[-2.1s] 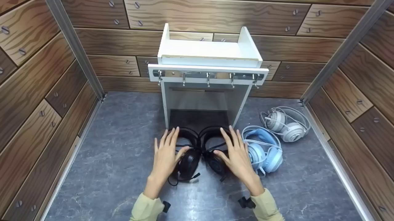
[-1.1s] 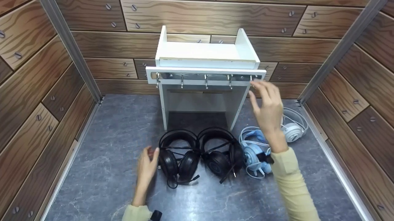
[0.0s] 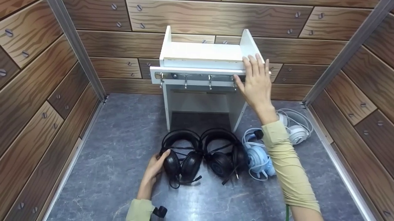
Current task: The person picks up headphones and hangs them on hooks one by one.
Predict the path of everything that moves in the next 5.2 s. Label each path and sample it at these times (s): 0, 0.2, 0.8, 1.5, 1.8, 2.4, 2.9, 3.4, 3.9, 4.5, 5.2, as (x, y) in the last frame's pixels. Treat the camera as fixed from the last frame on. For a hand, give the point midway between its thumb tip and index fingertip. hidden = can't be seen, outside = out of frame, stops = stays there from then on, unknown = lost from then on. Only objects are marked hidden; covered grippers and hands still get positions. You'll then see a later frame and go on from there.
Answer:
black headphones: (182, 157) (182, 157) (182, 157) (182, 158) (181, 158) (177, 156) (172, 150) (166, 145) (157, 136) (157, 123) (157, 122)
left hand: (173, 153) (173, 154) (172, 154) (172, 155) (171, 157) (165, 155) (160, 153) (153, 151) (145, 144) (144, 130) (146, 125)

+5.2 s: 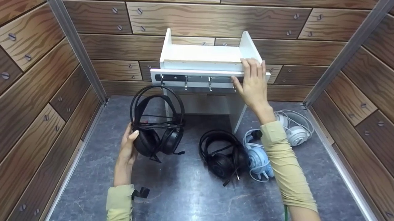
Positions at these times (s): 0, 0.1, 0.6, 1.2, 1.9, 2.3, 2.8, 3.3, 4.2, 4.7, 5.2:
black headphones: (158, 123) (159, 123) (161, 119) (165, 111) stops
left hand: (146, 127) (149, 126) (148, 123) (151, 117) (155, 123) (152, 125) (154, 129) (160, 143) (205, 153) (208, 153) (207, 149)

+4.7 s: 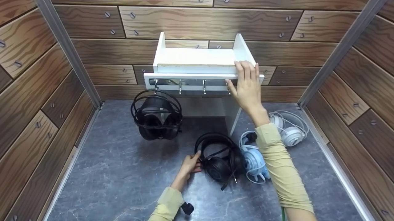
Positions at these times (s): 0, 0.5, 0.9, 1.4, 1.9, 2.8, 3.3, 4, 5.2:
black headphones: (220, 158) (219, 157) (214, 156) (207, 152) (200, 148) (187, 133) (185, 127) (184, 124) (185, 123)
left hand: (205, 156) (203, 152) (201, 146) (194, 140) (185, 135) (169, 120) (168, 115) (171, 114) (173, 124)

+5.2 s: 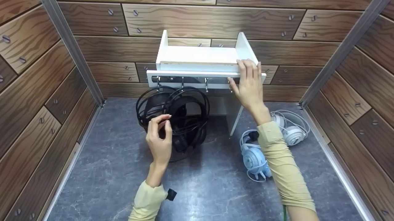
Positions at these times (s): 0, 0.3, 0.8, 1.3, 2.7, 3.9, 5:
left hand: (175, 121) (185, 123) (187, 120) (178, 104) (185, 71) (185, 71) unknown
right hand: (238, 73) (238, 73) (238, 73) (238, 73) (238, 74) (269, 118) (280, 145)

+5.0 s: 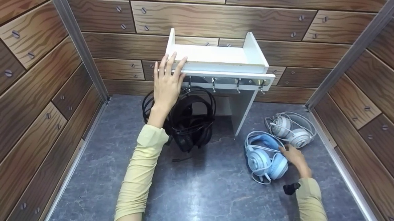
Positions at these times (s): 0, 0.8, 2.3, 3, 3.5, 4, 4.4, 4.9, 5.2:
light blue headphones: (267, 156) (265, 158) (265, 159) (267, 161) (260, 157) (250, 152) (245, 149) (240, 146) (236, 142)
right hand: (285, 148) (283, 153) (287, 151) (290, 154) (282, 148) (275, 142) (269, 137) (263, 133) (260, 128)

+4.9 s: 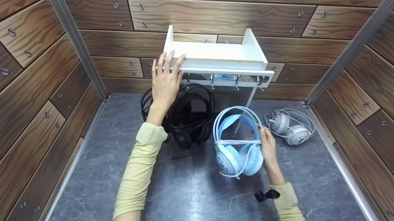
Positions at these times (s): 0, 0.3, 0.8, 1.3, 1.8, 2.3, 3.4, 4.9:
light blue headphones: (238, 142) (234, 138) (223, 128) (216, 122) stops
right hand: (262, 129) (259, 125) (249, 113) (242, 108) (236, 109) (237, 109) (236, 107) (293, 131)

